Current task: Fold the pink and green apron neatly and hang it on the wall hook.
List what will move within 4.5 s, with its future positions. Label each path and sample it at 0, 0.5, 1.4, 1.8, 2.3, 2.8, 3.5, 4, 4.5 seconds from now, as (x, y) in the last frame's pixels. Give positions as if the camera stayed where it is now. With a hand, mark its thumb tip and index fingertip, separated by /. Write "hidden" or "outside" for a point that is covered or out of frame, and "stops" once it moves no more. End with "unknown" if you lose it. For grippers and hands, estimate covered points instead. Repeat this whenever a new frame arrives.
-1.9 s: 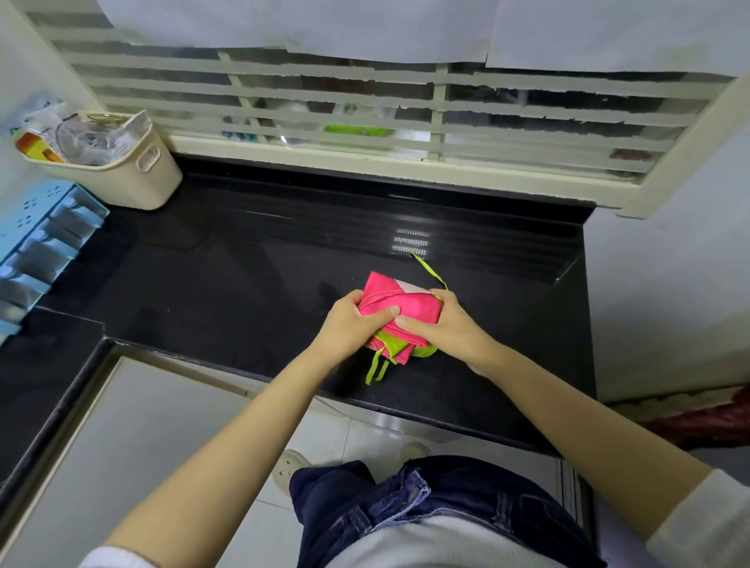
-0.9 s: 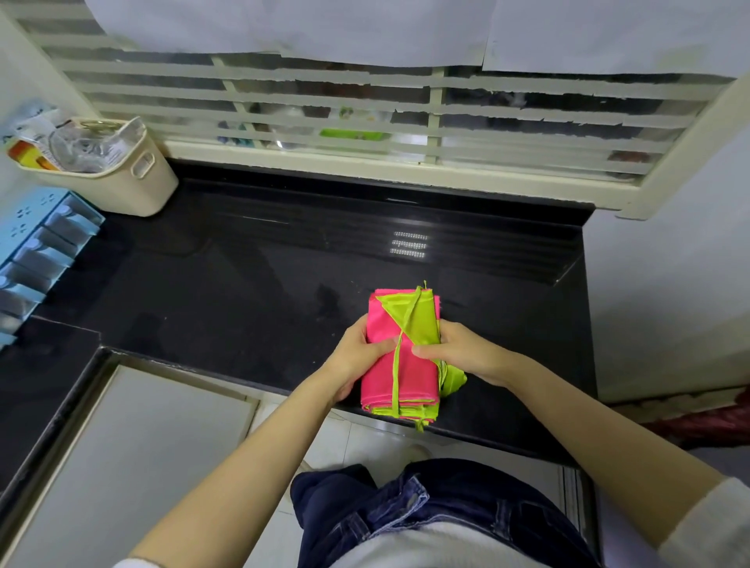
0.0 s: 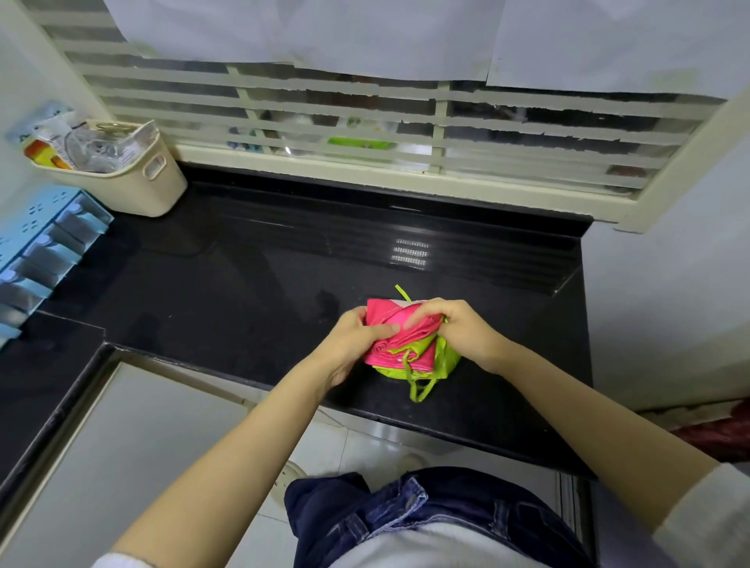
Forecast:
pink and green apron: (405, 337) (384, 337) (396, 298) (395, 319) (389, 348) (396, 357) (396, 352) (391, 307) (387, 293)
left hand: (400, 330)/(396, 316) (377, 335)/(372, 308) (379, 327)/(376, 339) (374, 329)/(372, 342) (371, 306)/(369, 321) (382, 329)/(379, 331) (373, 327)/(385, 329) (370, 335)/(382, 327) (380, 320)/(384, 322)
right hand: (436, 334)/(403, 325) (382, 344)/(382, 319) (392, 300)/(393, 285) (394, 327)/(397, 304) (398, 352)/(389, 323) (411, 355)/(394, 333) (408, 351)/(393, 319) (399, 312)/(390, 280) (390, 294)/(393, 272)

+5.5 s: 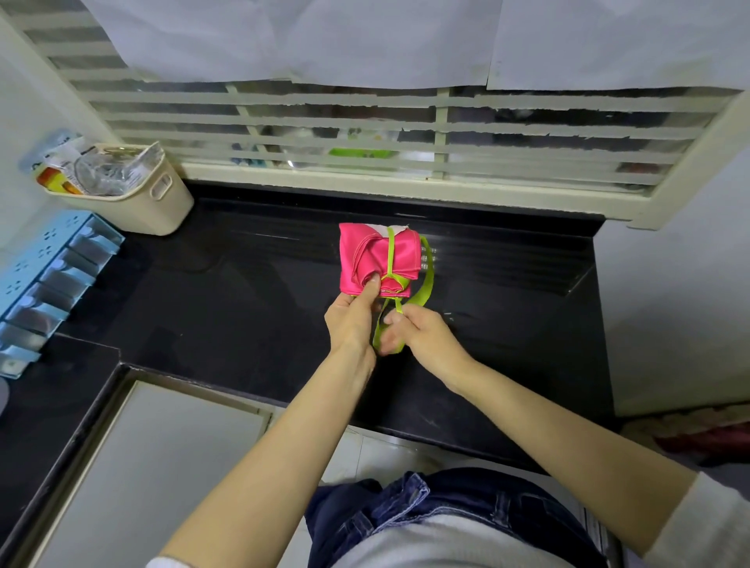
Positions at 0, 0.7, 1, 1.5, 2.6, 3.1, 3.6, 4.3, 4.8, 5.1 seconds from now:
pink and green apron: (380, 260) (404, 301) (406, 312) (404, 308) (368, 269) (370, 245) (387, 249) (427, 329) (399, 305) (388, 334)
left hand: (379, 277)/(380, 285) (395, 318)/(396, 313) (391, 329)/(395, 321) (394, 323)/(395, 322) (372, 274)/(374, 282) (364, 262)/(369, 255) (378, 271)/(385, 267) (405, 332)/(422, 313) (384, 310)/(386, 312) (383, 324)/(373, 333)
right hand: (393, 316)/(380, 324) (422, 264)/(421, 274) (428, 281)/(426, 283) (439, 268)/(429, 274) (370, 342)/(371, 348) (388, 365)/(381, 371) (416, 283)/(415, 283) (423, 328)/(416, 341) (432, 290)/(419, 296) (409, 311)/(408, 319)

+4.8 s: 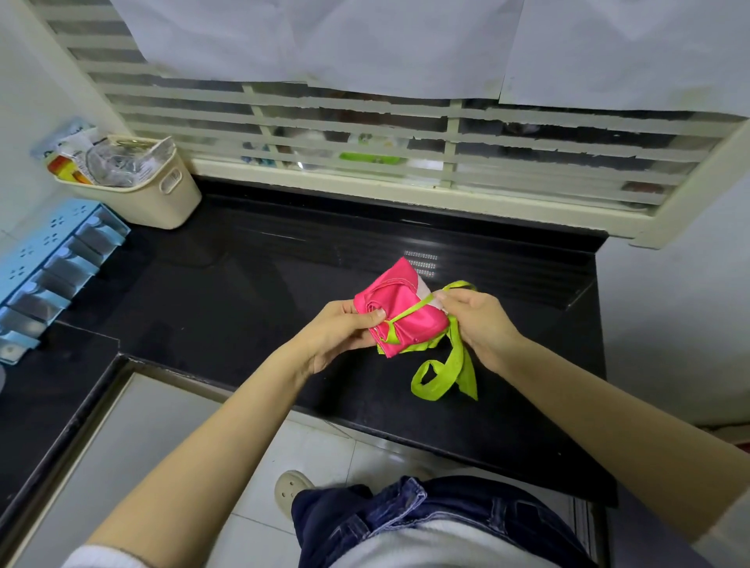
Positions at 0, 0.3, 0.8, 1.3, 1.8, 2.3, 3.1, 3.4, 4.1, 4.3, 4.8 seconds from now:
pink and green apron: (403, 309) (391, 338) (422, 377) (417, 388) (414, 391) (413, 392) (415, 393) (416, 402) (417, 416) (418, 415) (429, 404)
left hand: (388, 314)/(391, 316) (386, 328)/(376, 336) (404, 356)/(402, 352) (401, 382)/(409, 377) (407, 373)/(411, 375) (408, 372)/(405, 379) (400, 370)/(406, 372) (399, 375)/(408, 382) (410, 369)/(411, 385) (410, 374)/(415, 380) (405, 366)/(411, 379)
right hand: (436, 296)/(424, 301) (414, 315)/(412, 324) (418, 352)/(412, 358) (432, 371)/(437, 379) (417, 359)/(411, 367) (412, 365)/(402, 360) (410, 372)/(406, 371) (417, 373)/(419, 371) (413, 382)/(416, 382) (413, 384)/(420, 384) (434, 383)/(447, 386)

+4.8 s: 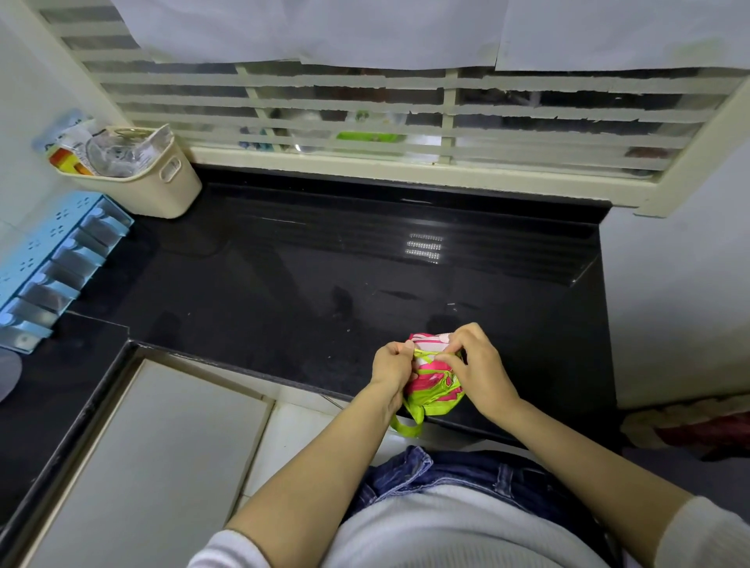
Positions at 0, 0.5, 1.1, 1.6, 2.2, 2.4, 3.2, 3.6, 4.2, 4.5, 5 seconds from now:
pink and green apron: (432, 377) (438, 373) (451, 396) (450, 393) (444, 398) (440, 396) (443, 392) (443, 395) (438, 399) stops
left hand: (408, 341)/(414, 354) (425, 325)/(431, 348) (454, 360)/(443, 373) (447, 356)/(439, 369) (426, 345)/(431, 359) (421, 343)/(429, 337) (426, 328)/(428, 307) (433, 331)/(431, 318) (430, 332)/(435, 321) (426, 364)/(434, 359) (430, 379)/(435, 380)
right hand: (438, 357)/(449, 359) (447, 350)/(455, 351) (463, 355)/(472, 362) (460, 351)/(449, 347) (435, 361)/(433, 366) (437, 360)/(439, 365) (436, 353)/(431, 365) (436, 371)/(432, 376) (427, 361)/(431, 377) (435, 363)/(430, 371) (441, 381)/(436, 373)

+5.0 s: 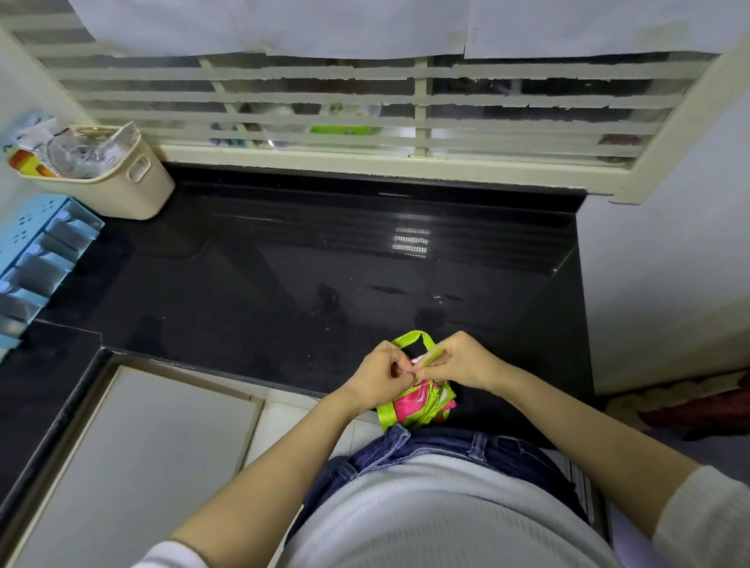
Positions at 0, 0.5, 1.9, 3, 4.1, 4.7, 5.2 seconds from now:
pink and green apron: (421, 397) (418, 399) (420, 396) (357, 319) outside outside outside
left hand: (410, 375)/(413, 375) (405, 374)/(409, 374) (409, 381)/(409, 380) (338, 240)/(342, 240) outside unknown
right hand: (420, 376)/(415, 368) (417, 372)/(414, 369) (430, 370)/(434, 372) (378, 321)/(384, 277) outside unknown

